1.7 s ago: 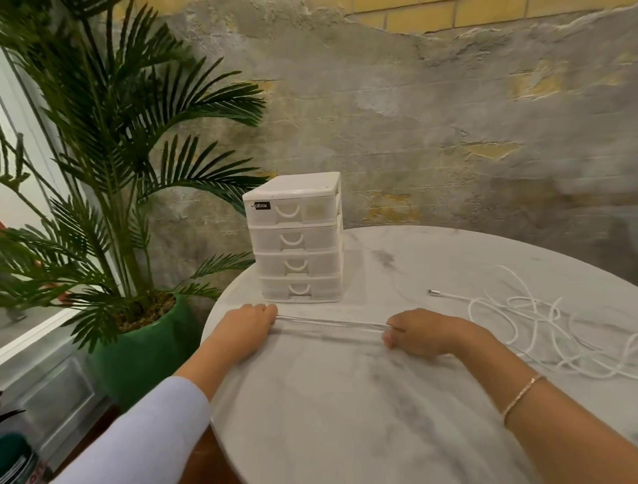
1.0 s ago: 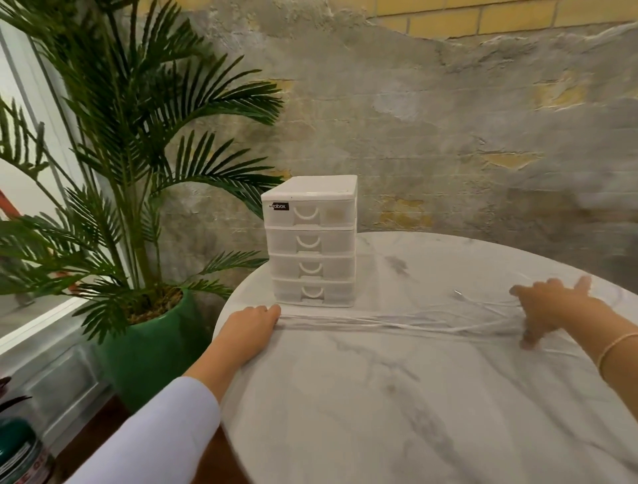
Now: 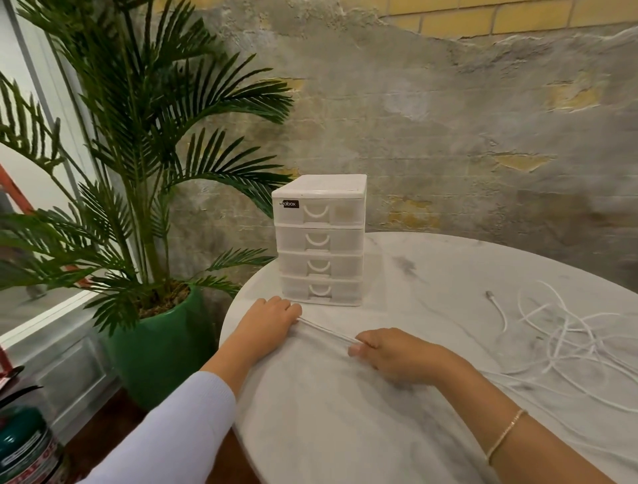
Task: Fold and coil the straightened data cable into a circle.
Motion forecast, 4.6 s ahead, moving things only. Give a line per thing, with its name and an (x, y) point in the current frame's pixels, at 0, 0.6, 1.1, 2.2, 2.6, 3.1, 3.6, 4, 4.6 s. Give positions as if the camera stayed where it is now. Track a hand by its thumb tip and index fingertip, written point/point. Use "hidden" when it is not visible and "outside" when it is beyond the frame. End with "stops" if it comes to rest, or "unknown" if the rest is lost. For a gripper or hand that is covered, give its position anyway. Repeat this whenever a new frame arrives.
bundle of white data cables: (483, 373) (494, 368) (494, 368) (454, 315) (460, 333) (486, 349) (487, 349) (486, 356) (482, 358)
left hand: (287, 311)/(297, 306) (289, 317)/(302, 309) (378, 322)/(382, 321) (389, 311)/(375, 334) (389, 313)/(376, 335) (379, 304)/(373, 322) (378, 304)/(366, 328) (378, 306)/(371, 323) (360, 310)/(346, 328)
right hand: (348, 342)/(358, 363) (378, 334)/(399, 357) (379, 335)/(387, 348) (506, 297)/(504, 287) (515, 343)/(530, 313) (384, 331)/(379, 313) (375, 336)/(399, 363) (391, 312)/(405, 341) (408, 316)/(408, 328)

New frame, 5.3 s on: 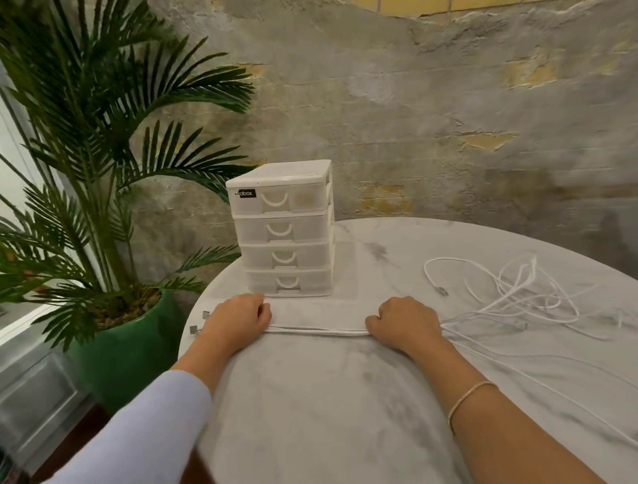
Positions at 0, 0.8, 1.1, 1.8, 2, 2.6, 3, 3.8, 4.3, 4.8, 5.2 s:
bundle of white data cables: (449, 329) (455, 333) (467, 333) (487, 318) (494, 315) (404, 312) (425, 318) (454, 316) (476, 331) (441, 290) (400, 306)
left hand: (266, 299)/(257, 310) (377, 293)/(369, 307) (369, 282)/(365, 311) (358, 279)/(355, 294) (361, 281)/(357, 299) (355, 276)/(351, 301) (360, 279)/(357, 296) (348, 277)/(343, 298) (354, 279)/(350, 293) (350, 275)/(342, 299) (355, 277)/(346, 301)
right hand: (374, 310)/(384, 315) (386, 306)/(387, 319) (376, 296)/(386, 319) (385, 301)/(411, 319) (398, 309)/(407, 324) (429, 317)/(416, 330) (436, 326)/(425, 339) (372, 300)/(373, 315) (374, 309)/(376, 315) (463, 287)/(450, 290) (391, 303)/(387, 280)

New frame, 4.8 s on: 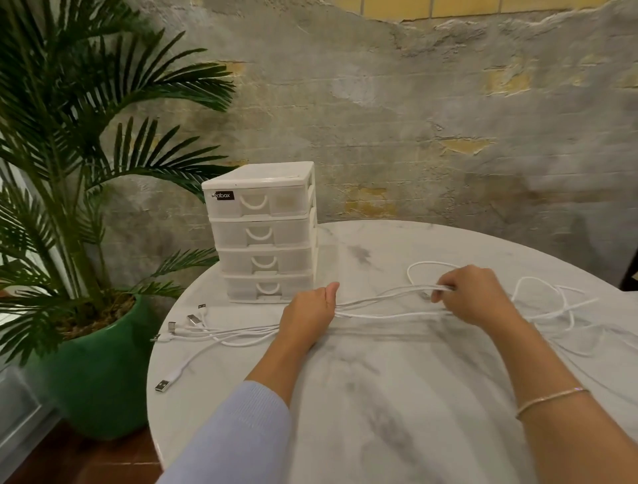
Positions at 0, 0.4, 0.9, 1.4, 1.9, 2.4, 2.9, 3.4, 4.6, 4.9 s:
bundle of white data cables: (424, 294) (383, 312) (456, 334) (457, 332) (456, 328) (456, 327) (385, 324) (391, 328) (394, 316) (403, 317)
left hand: (332, 280)/(324, 305) (337, 282)/(328, 306) (341, 282)/(339, 297) (344, 280)/(337, 312) (344, 285)/(334, 316) (336, 280)/(331, 311) (319, 295)/(308, 317) (263, 305)/(248, 325) (386, 302)/(384, 320) (387, 305)/(386, 326)
right hand: (445, 292)/(433, 295) (373, 309)/(370, 286) (358, 312)/(353, 327) (360, 290)/(376, 326) (375, 309)/(388, 330) (365, 312)/(389, 320) (392, 299)/(401, 311) (414, 311)/(414, 313) (410, 296)/(413, 310) (413, 288)/(425, 313)

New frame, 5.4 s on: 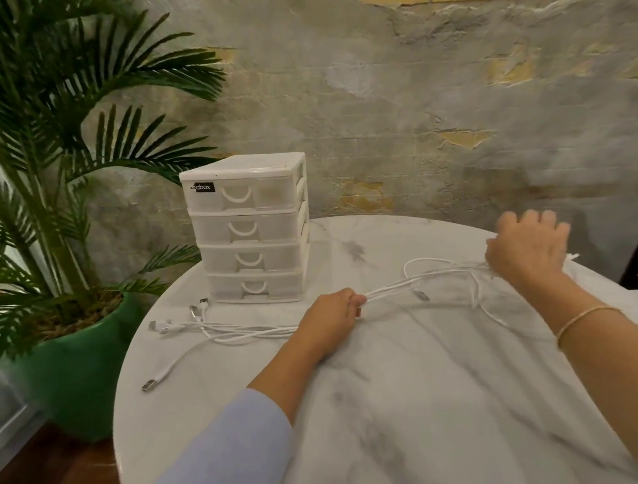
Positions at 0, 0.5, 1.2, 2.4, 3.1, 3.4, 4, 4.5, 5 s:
bundle of white data cables: (399, 286) (386, 310) (408, 294) (412, 290) (376, 299) (362, 295) (390, 256) (383, 250) (387, 263)
left hand: (359, 291)/(359, 310) (359, 296)/(363, 315) (356, 291)/(355, 312) (356, 290)/(353, 307) (367, 286)/(364, 307) (358, 287)/(347, 303) (317, 275)/(314, 295) stops
right hand: (489, 227)/(506, 222) (394, 308)/(386, 305) (528, 289)/(537, 283) (509, 208)/(506, 208) (382, 266)/(386, 286) (367, 291)/(380, 310) (513, 208)/(522, 209) (525, 181)/(525, 149) (510, 222)/(493, 191)

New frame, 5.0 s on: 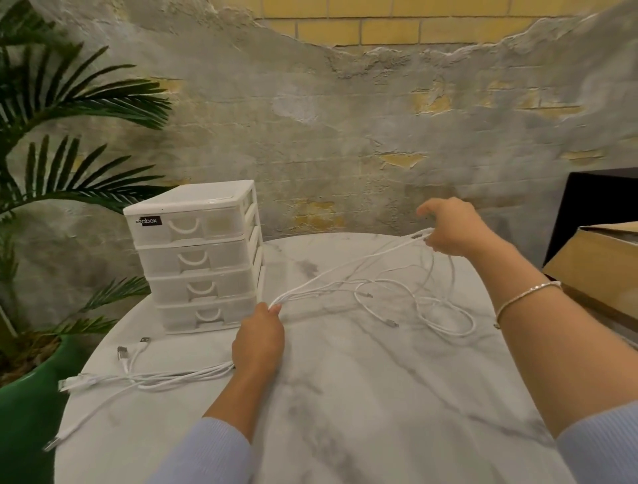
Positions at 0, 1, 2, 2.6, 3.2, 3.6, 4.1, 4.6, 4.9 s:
bundle of white data cables: (334, 279) (365, 280) (376, 330) (322, 325) (310, 318) (309, 312) (310, 308) (319, 286) (363, 304)
left hand: (270, 299)/(268, 317) (269, 301)/(267, 319) (289, 294)/(283, 311) (317, 326)/(305, 343) (262, 346)/(244, 378) (203, 354)/(183, 380) (229, 423)/(188, 449) (310, 266)/(310, 278) (317, 264)/(320, 298)
right hand: (431, 236)/(417, 211) (632, 188)/outside (299, 289)/(304, 310) (331, 293)/(337, 303) (335, 292)/(334, 296) (336, 290)/(337, 294) (335, 278)/(335, 284) (326, 266)/(329, 277) (324, 261)/(326, 274)

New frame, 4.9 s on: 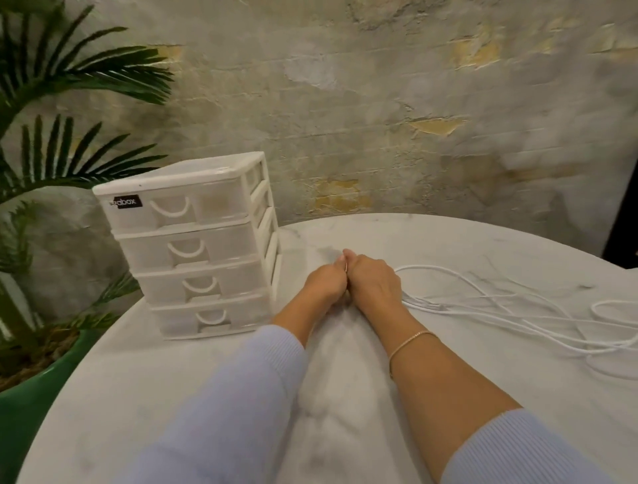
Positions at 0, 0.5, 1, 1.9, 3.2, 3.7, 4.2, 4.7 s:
bundle of white data cables: (404, 301) (340, 279) (344, 286) (353, 304) (354, 309) (339, 311) (355, 316) (357, 316)
left hand: (343, 251)/(349, 294) (321, 250)/(320, 275) (316, 247)/(325, 276) (322, 260)/(328, 273) (320, 261)/(327, 272) (317, 259)/(327, 273) (317, 264)/(325, 276) (318, 264)/(325, 277)
right hand: (352, 248)/(354, 264) (341, 279)/(353, 282) (351, 296)/(362, 306) (437, 317)/(451, 303) (416, 306)/(391, 276) (338, 321)/(359, 347) (397, 316)/(396, 332) (536, 258)/(513, 230)

